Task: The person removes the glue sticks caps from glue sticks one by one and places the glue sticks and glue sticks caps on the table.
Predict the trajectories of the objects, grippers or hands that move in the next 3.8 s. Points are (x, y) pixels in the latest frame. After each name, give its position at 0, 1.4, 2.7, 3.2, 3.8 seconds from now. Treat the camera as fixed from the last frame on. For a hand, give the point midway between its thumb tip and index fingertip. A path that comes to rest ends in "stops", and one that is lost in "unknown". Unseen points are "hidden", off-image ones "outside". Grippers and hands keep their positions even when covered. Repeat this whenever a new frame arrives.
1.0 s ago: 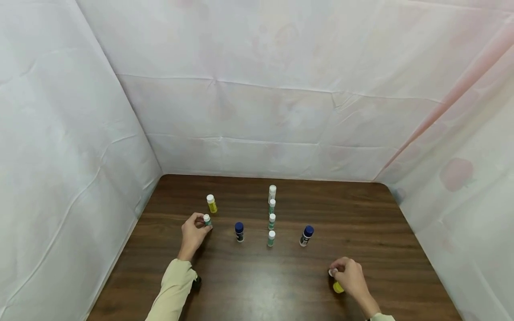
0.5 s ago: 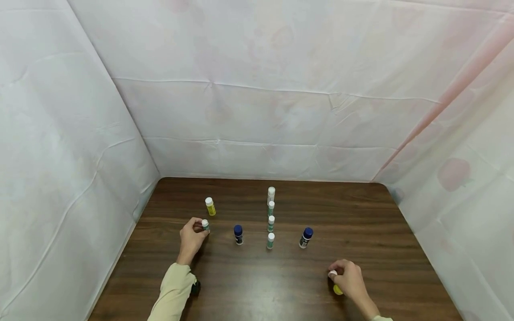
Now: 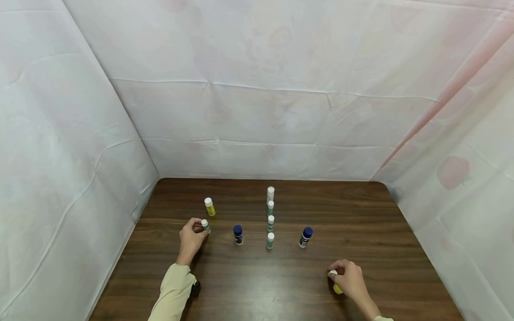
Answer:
left hand: (204, 229) (235, 251) (259, 250) (265, 246) (269, 246)
right hand: (331, 276) (314, 259) (285, 246) (275, 240) (270, 242)

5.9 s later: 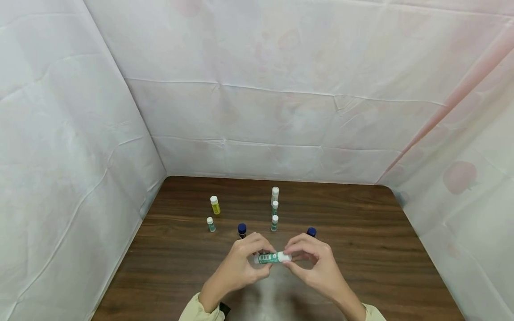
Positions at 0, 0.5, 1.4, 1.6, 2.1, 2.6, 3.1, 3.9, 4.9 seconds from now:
small green glue stick: (268, 259) (269, 264) (265, 268) (265, 267) (255, 262) (239, 253) (228, 248) (212, 241) (207, 238)
white glue stick cap: (284, 257) (286, 264) (288, 268) (289, 268) (295, 264) (303, 258) (312, 254) (323, 258) (322, 271)
left hand: (272, 263) (273, 270) (265, 274) (264, 274) (253, 268) (236, 257) (225, 251) (209, 244) (204, 242)
right hand: (283, 263) (286, 274) (288, 278) (289, 278) (294, 274) (305, 267) (313, 263) (323, 265) (324, 276)

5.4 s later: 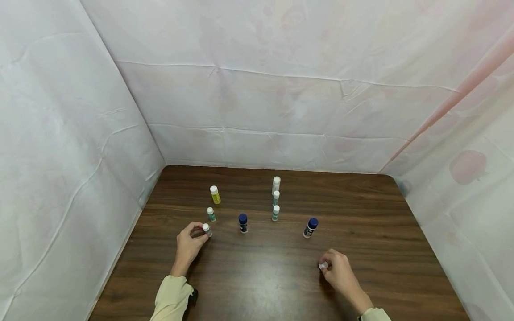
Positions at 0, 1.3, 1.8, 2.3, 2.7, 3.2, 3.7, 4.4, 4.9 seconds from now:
dark blue glue stick cap: (243, 218) (243, 218) (243, 218) (243, 218) (243, 218) (243, 218) (245, 224) (251, 223) (254, 225)
left hand: (204, 233) (208, 228) (220, 229) (229, 229) (234, 231) (239, 229) (243, 231) (248, 231) (249, 233)
right hand: (324, 271) (318, 254) (305, 240) (287, 232) (271, 231) (254, 226) (243, 227) (249, 227) (252, 228)

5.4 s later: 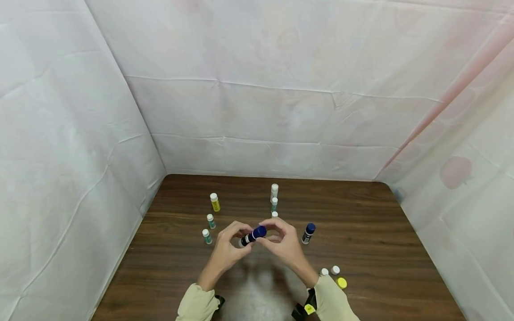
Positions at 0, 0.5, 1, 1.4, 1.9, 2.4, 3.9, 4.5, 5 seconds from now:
dark blue glue stick: (248, 239) (249, 243) (250, 249) (251, 255) (253, 260) (250, 256) (227, 246) (213, 246) (206, 248)
dark blue glue stick cap: (260, 232) (265, 239) (269, 248) (271, 255) (276, 257) (285, 251) (307, 253) (317, 257) (318, 265)
left hand: (251, 239) (253, 245) (254, 253) (255, 261) (254, 264) (251, 260) (224, 252) (210, 251) (202, 253)
right hand: (257, 235) (263, 242) (267, 252) (269, 261) (278, 262) (285, 256) (306, 258) (316, 263) (316, 271)

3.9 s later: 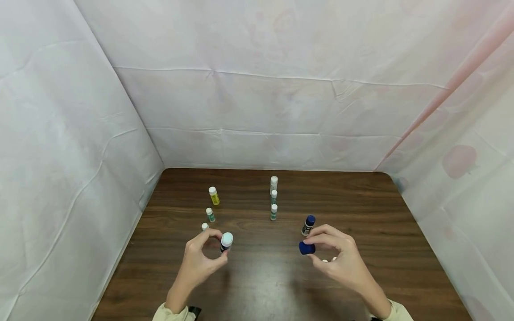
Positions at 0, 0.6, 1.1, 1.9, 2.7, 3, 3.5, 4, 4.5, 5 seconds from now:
dark blue glue stick: (226, 243) (212, 242) (205, 243) (203, 248) stops
dark blue glue stick cap: (307, 248) (317, 251) (318, 259) (318, 274) (317, 278) stops
left hand: (223, 248) (209, 247) (202, 248) (199, 252) (200, 243) (202, 238) (209, 231) (224, 229) (245, 232) (267, 234)
right hand: (306, 253) (316, 257) (316, 265) (315, 279) (315, 284) (317, 281) (326, 259) (332, 245) (332, 234) (324, 229)

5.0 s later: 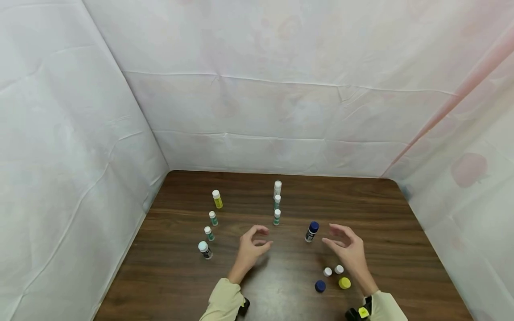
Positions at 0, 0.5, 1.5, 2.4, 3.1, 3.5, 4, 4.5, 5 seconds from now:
dark blue glue stick: (311, 235) (311, 235) (309, 240) (301, 242) (290, 244) (284, 249) (278, 256) (276, 258) (271, 254)
dark blue glue stick cap: (314, 226) (314, 226) (312, 229) (313, 235) (310, 242) (306, 250) (301, 257) stops
left hand: (269, 239) (290, 238) (306, 241) (301, 245) (292, 247) (286, 252) (279, 259) (277, 262) (267, 259)
right hand: (327, 236) (320, 230) (311, 233) (312, 239) (310, 246) (306, 254) (302, 262) (299, 266) (301, 266)

